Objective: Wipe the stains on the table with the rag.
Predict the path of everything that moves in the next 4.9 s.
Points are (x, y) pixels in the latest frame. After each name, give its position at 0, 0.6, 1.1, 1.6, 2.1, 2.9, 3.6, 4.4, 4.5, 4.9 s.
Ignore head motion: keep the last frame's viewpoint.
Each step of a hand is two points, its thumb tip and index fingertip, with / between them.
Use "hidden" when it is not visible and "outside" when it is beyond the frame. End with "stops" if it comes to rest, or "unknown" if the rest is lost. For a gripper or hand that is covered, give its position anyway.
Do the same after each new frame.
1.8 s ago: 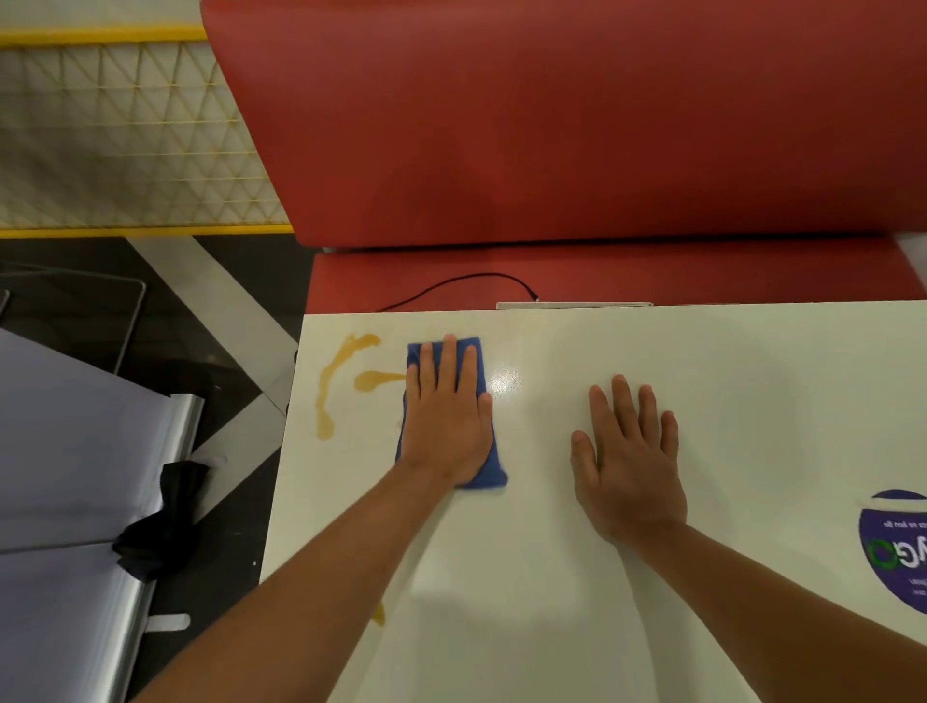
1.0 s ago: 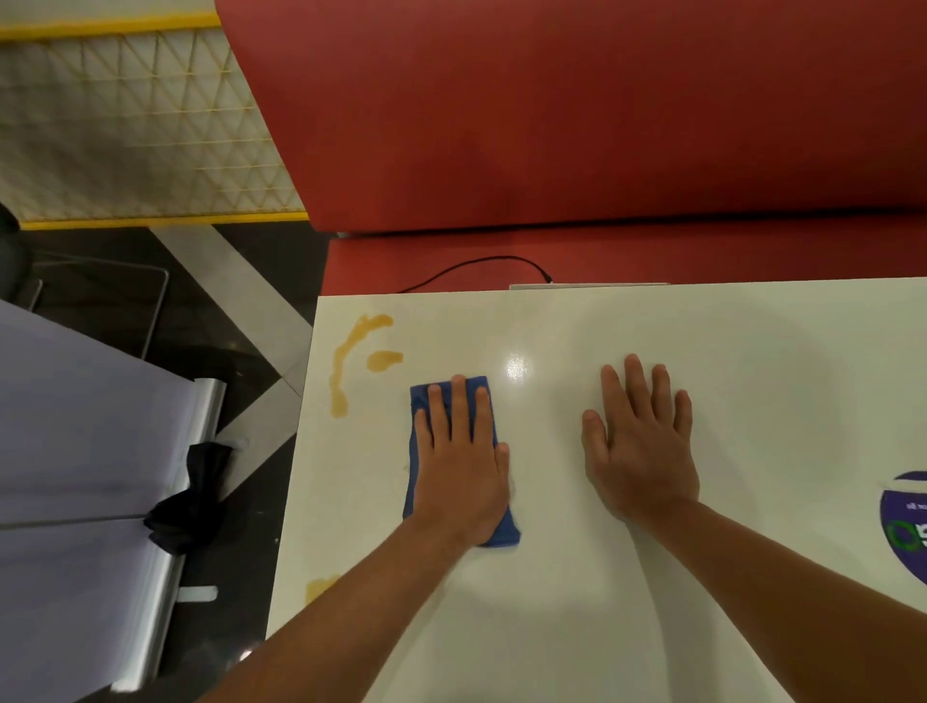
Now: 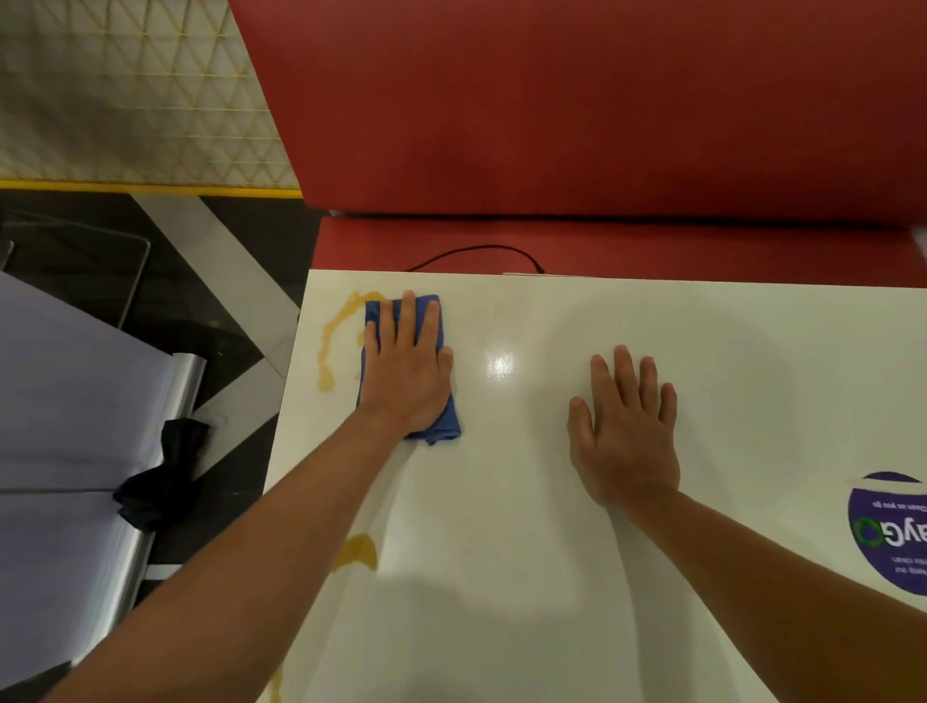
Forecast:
blue rag: (408, 368) (399, 381) (418, 424) (412, 381) (400, 350) (397, 410) (396, 388) (387, 432) (384, 413) (362, 378)
left hand: (441, 349)/(423, 310) (430, 357)/(406, 314) (453, 393)/(433, 351) (439, 356)/(413, 314) (429, 325)/(401, 290) (438, 393)/(419, 345) (438, 371)/(421, 323) (425, 409)/(406, 356) (422, 387)/(403, 336) (401, 359)/(383, 312)
right hand: (583, 401)/(604, 358) (583, 402)/(604, 359) (584, 402)/(603, 360) (583, 402)/(603, 360) (583, 403)/(603, 360) (584, 404)/(604, 361) (505, 416)/(518, 369) (452, 425)/(487, 375) (456, 423)/(487, 375) (466, 420)/(487, 377)

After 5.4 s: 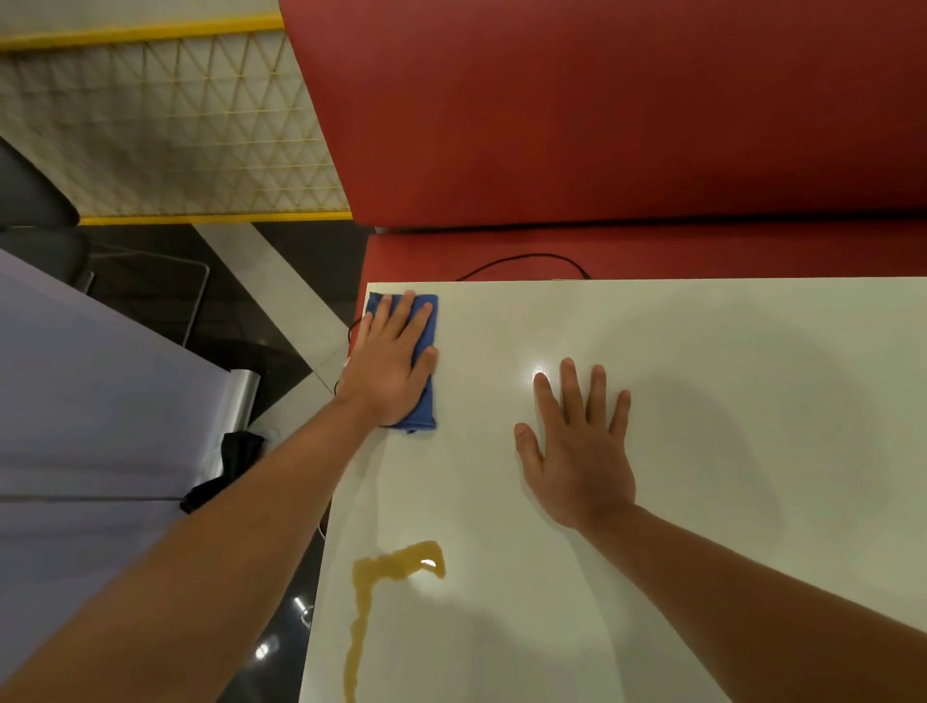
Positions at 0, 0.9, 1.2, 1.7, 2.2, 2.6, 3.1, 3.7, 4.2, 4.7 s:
blue rag: (398, 361) (410, 420) (420, 404) (444, 410) (463, 457) (527, 470) (532, 428) (569, 529) (577, 604) (519, 681)
left hand: (433, 345)/(420, 304) (450, 406)/(433, 357) (461, 388)/(445, 339) (475, 393)/(458, 350) (381, 418)/(387, 378) (381, 422)/(377, 375) (370, 416)/(378, 379) (374, 417)/(380, 383) (370, 420)/(376, 383) (374, 425)/(375, 384)
right hand: (526, 428)/(545, 381) (528, 426)/(548, 381) (530, 427)/(548, 382) (550, 431)/(547, 393) (480, 453)/(477, 414) (497, 451)/(506, 406) (497, 407)/(510, 367) (535, 501)/(546, 452) (542, 589)/(533, 531) (473, 669)/(466, 603)

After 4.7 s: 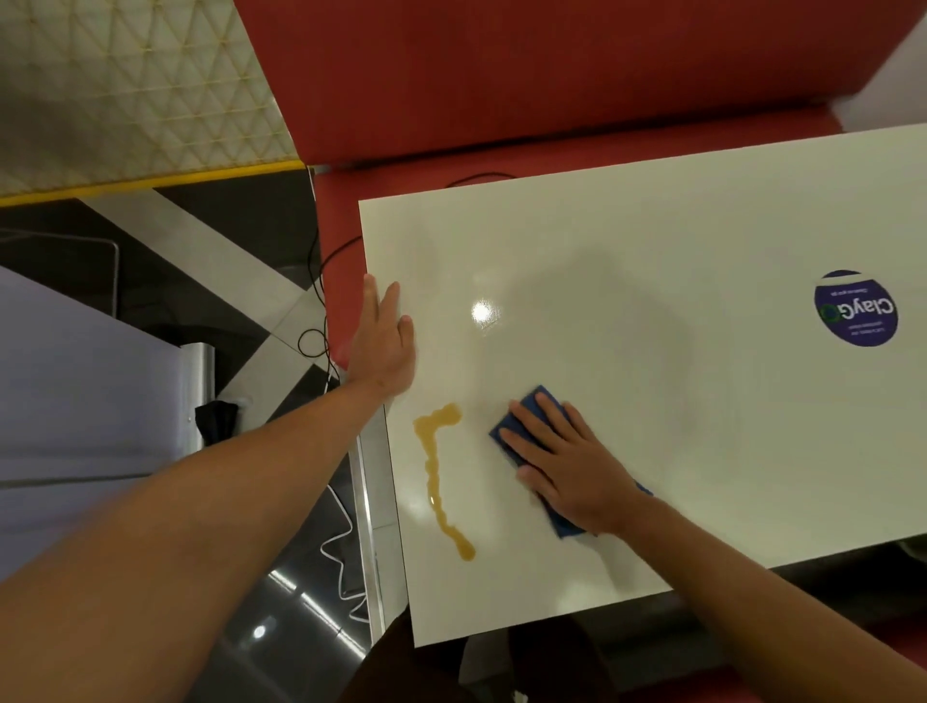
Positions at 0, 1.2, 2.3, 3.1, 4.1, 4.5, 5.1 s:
blue rag: (559, 461) (492, 417) (554, 386) (500, 424) (514, 505) (507, 426) (601, 372)
left hand: (402, 316)/(393, 284) (394, 408)/(392, 366) (394, 444)/(391, 396) (407, 469)/(393, 414) (395, 474)/(391, 428) (397, 473)/(392, 428) (396, 430)/(383, 378)
right hand: (525, 463)/(508, 427) (472, 423)/(460, 383) (526, 378)/(520, 346) (473, 424)/(462, 389) (487, 519)/(458, 482) (472, 428)/(468, 395) (573, 360)/(582, 326)

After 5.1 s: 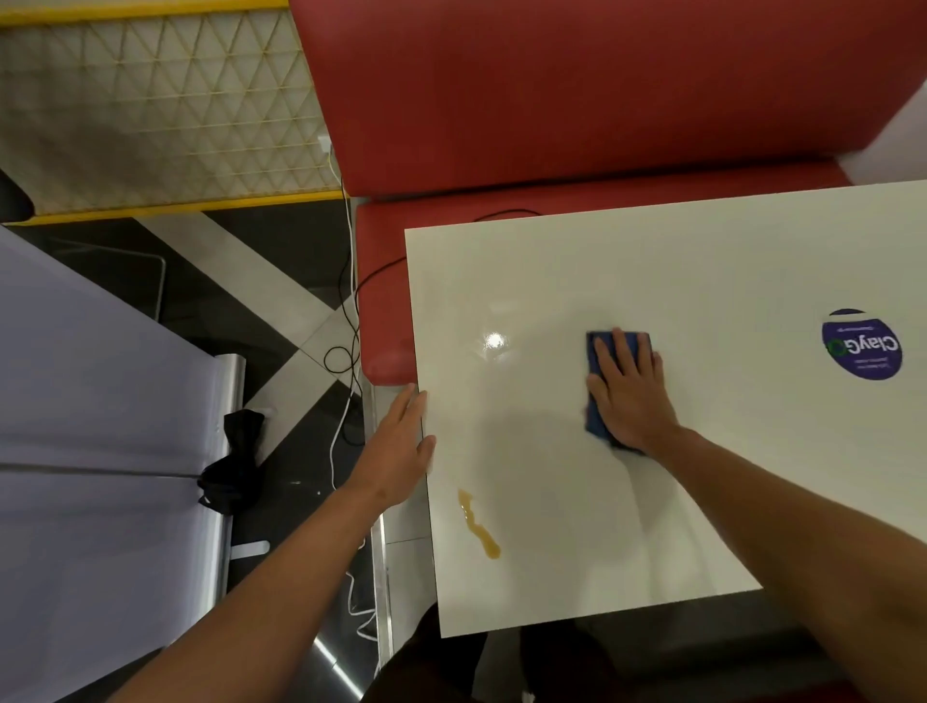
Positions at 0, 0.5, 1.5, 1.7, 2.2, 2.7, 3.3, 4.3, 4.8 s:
blue rag: (621, 391) (556, 459) (568, 464) (497, 483) (543, 500) (526, 584) (520, 596) (738, 484) (692, 547)
left hand: (432, 433)/(422, 385) (426, 433)/(426, 387) (426, 465)/(425, 424) (414, 468)/(425, 430) (404, 479)/(422, 440) (431, 482)/(431, 442) (440, 482)/(445, 449) (537, 511)/(524, 457) (609, 521)/(608, 467)
right hand: (596, 378)/(604, 348) (533, 469)/(517, 432) (543, 457)/(540, 422) (471, 475)/(474, 440) (525, 507)/(508, 467) (501, 603)/(473, 565) (511, 623)/(475, 580) (716, 470)/(707, 432) (676, 557)/(657, 514)

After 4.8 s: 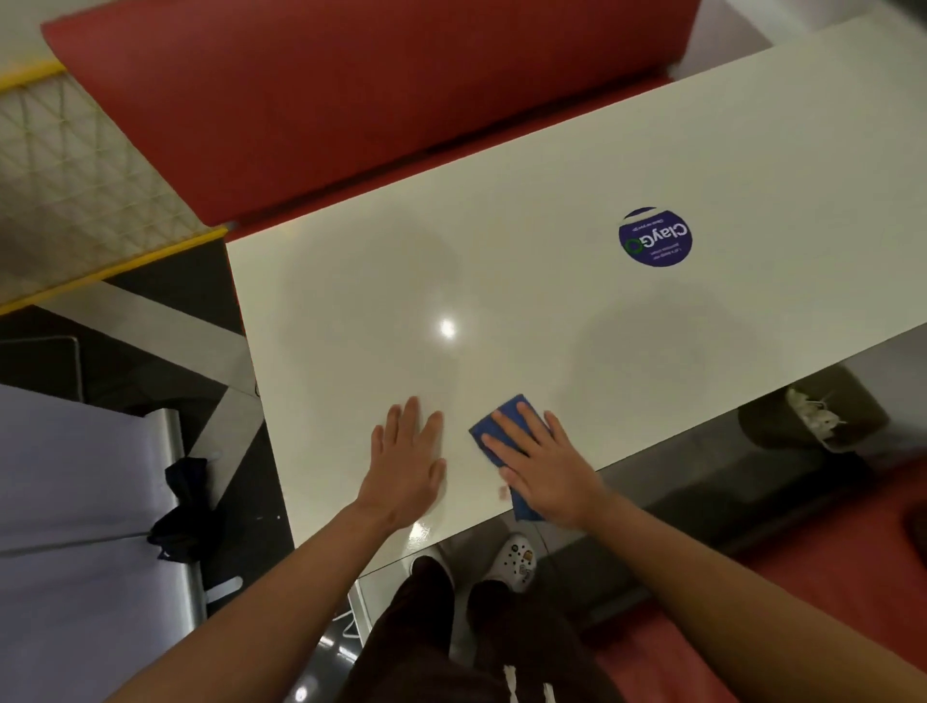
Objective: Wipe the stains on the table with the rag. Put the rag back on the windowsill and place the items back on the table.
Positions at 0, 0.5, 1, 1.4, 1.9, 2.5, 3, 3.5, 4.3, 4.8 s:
blue rag: (523, 457) (626, 388) (631, 337) (531, 441) (572, 407) (516, 454) (551, 377) (722, 340) (741, 344) (745, 303)
left hand: (439, 455)/(433, 408) (486, 443)/(476, 396) (462, 412)/(450, 367) (450, 409)/(445, 369) (452, 412)/(449, 382) (457, 403)/(464, 388) (536, 335)/(550, 367) (735, 310)/(742, 296) (733, 305)/(715, 292) (732, 260)/(722, 268)
right hand: (507, 469)/(492, 438) (603, 379)/(612, 353) (604, 324)/(606, 306) (512, 448)/(501, 413) (548, 403)/(557, 369) (516, 426)/(506, 413) (553, 366)/(547, 344) (748, 332)/(766, 293) (766, 336)/(763, 308) (770, 294)/(765, 274)

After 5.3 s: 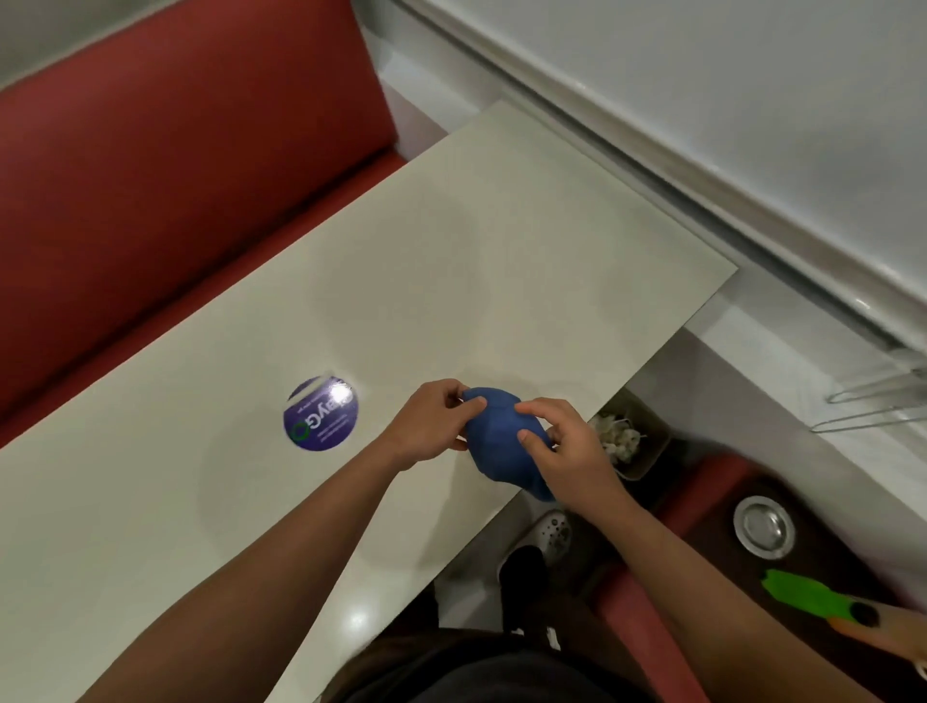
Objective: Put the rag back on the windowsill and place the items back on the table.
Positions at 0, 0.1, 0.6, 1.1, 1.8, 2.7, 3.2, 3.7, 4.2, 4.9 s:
blue rag: (505, 439) (548, 416) (687, 379) (732, 358) (758, 354) stops
small round metal dish: (763, 526) (763, 526) (763, 526) (763, 526) (763, 526) (763, 526) (763, 526) (763, 526) (755, 526) (732, 435)
left hand: (480, 397)/(479, 403) (529, 378)/(524, 383) (676, 326)/(671, 331) (707, 311)/(712, 294) (736, 325)/(739, 306) (775, 391)/(777, 389) (781, 486)/(779, 482) (718, 509)/(719, 507) (708, 513)/(710, 510) (711, 413)/(731, 410)
right hand: (526, 432)/(517, 411) (571, 412)/(563, 389) (699, 381)/(691, 377) (765, 381)/(760, 362) (808, 371)/(802, 356) (815, 473)/(812, 452) (805, 564)/(808, 551) (751, 542)/(739, 542) (749, 539)/(742, 543) (743, 463)/(741, 471)

